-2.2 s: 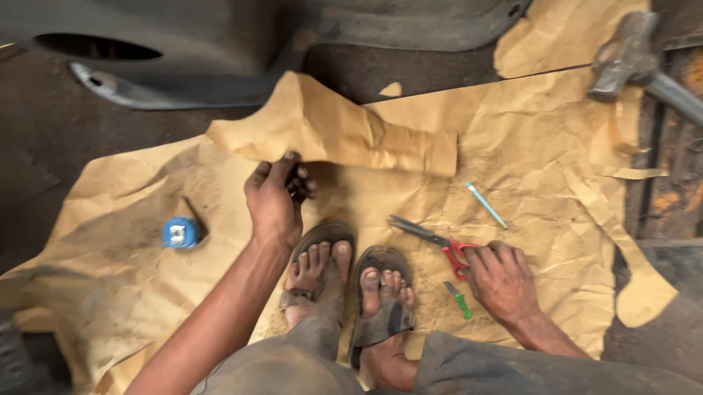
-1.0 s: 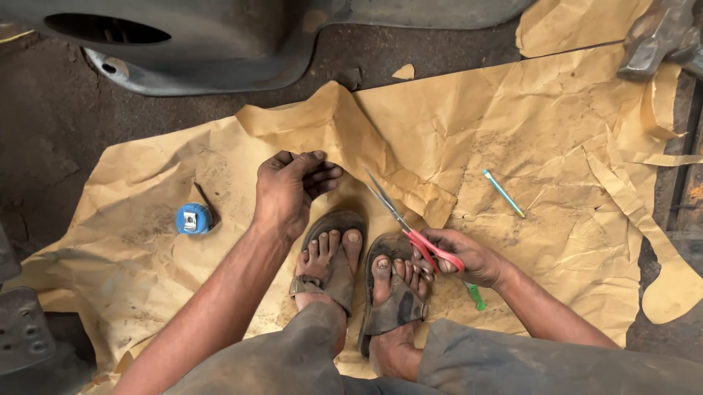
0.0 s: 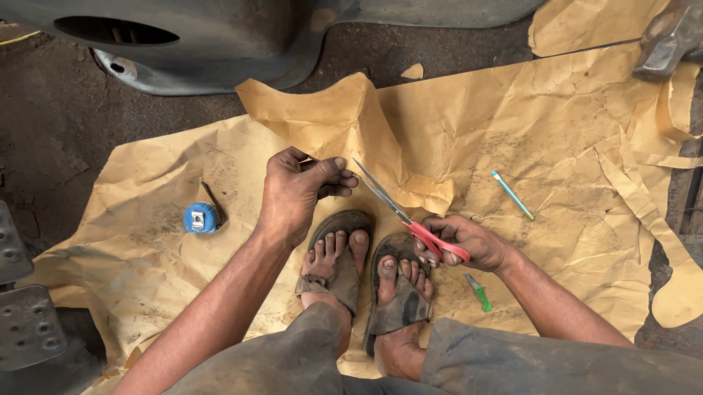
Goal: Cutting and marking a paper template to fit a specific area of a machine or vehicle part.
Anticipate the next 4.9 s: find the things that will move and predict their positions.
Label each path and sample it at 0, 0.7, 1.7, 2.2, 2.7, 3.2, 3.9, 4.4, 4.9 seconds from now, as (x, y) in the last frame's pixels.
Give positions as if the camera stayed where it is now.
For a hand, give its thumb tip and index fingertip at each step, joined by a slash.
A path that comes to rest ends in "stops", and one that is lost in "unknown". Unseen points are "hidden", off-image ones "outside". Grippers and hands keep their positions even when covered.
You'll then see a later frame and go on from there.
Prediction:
red-handled scissors: (410, 223) (408, 222) (408, 219) (407, 215) (408, 213) (408, 210) (411, 207) stops
curved brown paper template: (354, 132) (350, 129) (350, 126) (354, 125) (354, 124) (364, 122) (371, 132) (380, 140) (382, 135)
left hand: (335, 158)/(334, 161) (325, 144)/(326, 152) (328, 128)/(325, 129) (332, 128)/(328, 130) (336, 131)/(326, 124) (344, 131)/(331, 121) (322, 109)/(320, 111) (333, 113)/(332, 117) (332, 114)/(331, 117)
right hand: (449, 262)/(412, 242) (445, 266)/(420, 251) (448, 260)/(421, 245) (450, 259)/(419, 242) (451, 255)/(421, 241) (453, 254)/(427, 237) (461, 248)/(432, 231) stops

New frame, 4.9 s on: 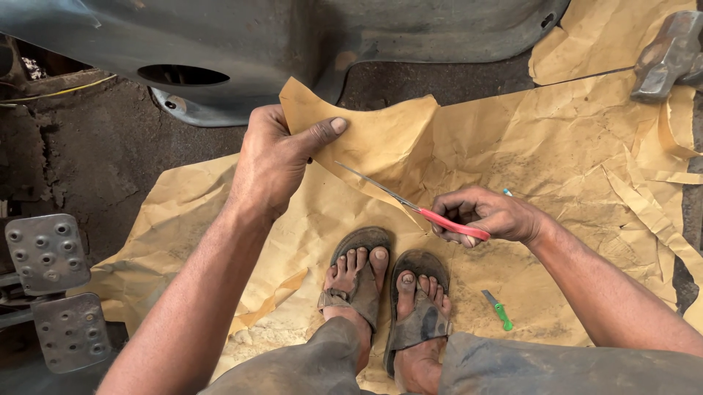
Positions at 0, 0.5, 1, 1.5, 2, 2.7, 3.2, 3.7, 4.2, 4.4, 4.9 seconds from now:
red-handled scissors: (417, 208) (416, 208) (414, 207) (417, 207) (412, 206) (406, 195) stops
left hand: (342, 125)/(342, 129) (346, 127)/(347, 133) (352, 130)/(353, 138) (326, 120)/(328, 123) (330, 124)/(332, 126) (339, 118)/(342, 114) (316, 118)/(319, 118) (324, 120)/(324, 118) (324, 120)/(324, 113) (328, 144)/(324, 142) (344, 154)/(346, 170)
right hand: (467, 246)/(441, 234) (466, 245)/(441, 232) (461, 242)/(437, 231) (459, 242)/(437, 231) (463, 239)/(436, 229) (461, 238)/(434, 225) (464, 240)/(437, 227) (464, 239)/(435, 228) (464, 240)/(429, 226) (461, 237)/(431, 224) (458, 233)/(417, 201)

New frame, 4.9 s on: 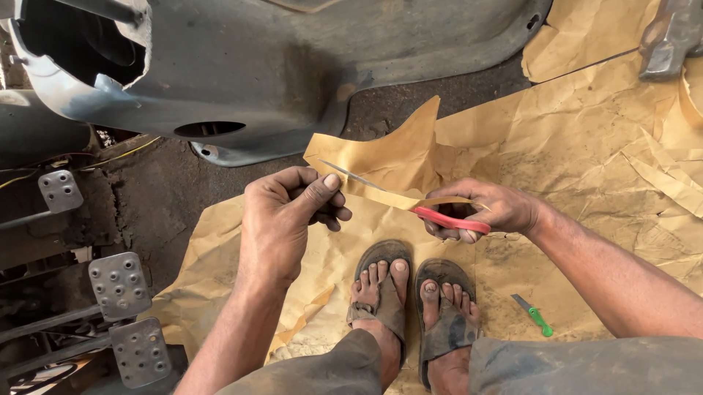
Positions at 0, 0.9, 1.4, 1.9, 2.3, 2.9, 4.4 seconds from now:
red-handled scissors: (411, 205) (403, 204) (398, 202) (396, 207) (384, 220) (564, 314) (555, 304)
curved brown paper template: (395, 156) (397, 164) (396, 164) (395, 169) (397, 185) (397, 185) (416, 111)
thin brown paper strip: (401, 202) (409, 211) (412, 211) (415, 222) (395, 247) hidden hidden
left hand: (334, 175)/(338, 189) (344, 183)/(347, 196) (351, 190)/(353, 202) (362, 199)/(361, 212) (346, 230)/(346, 239) (297, 248)/(278, 235) (417, 146)/(410, 102)
right hand: (462, 238)/(422, 210) (462, 241)/(433, 228) (456, 250)/(433, 233) (457, 241)/(437, 235) (442, 260)/(411, 240) (601, 347)/(594, 326) (518, 81)/(535, 87)

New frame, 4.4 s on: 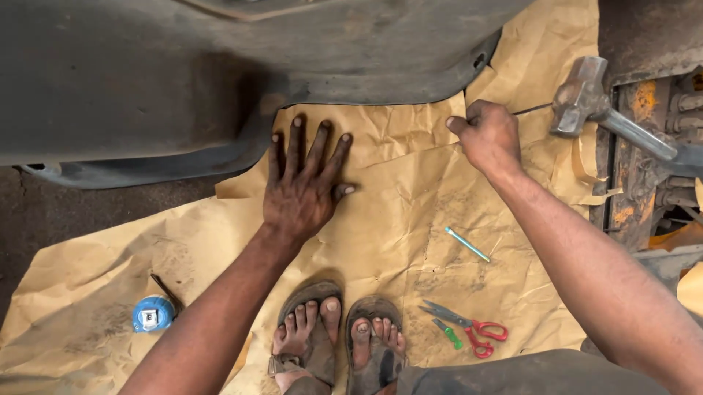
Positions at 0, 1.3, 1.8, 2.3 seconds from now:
left hand: (355, 186)/(347, 135) (338, 179)/(329, 139) (330, 203)/(317, 160) (336, 182)/(316, 137)
right hand: (451, 122)/(464, 128) (376, 188)/(378, 136) (378, 187)/(380, 133) (383, 186)/(388, 134)

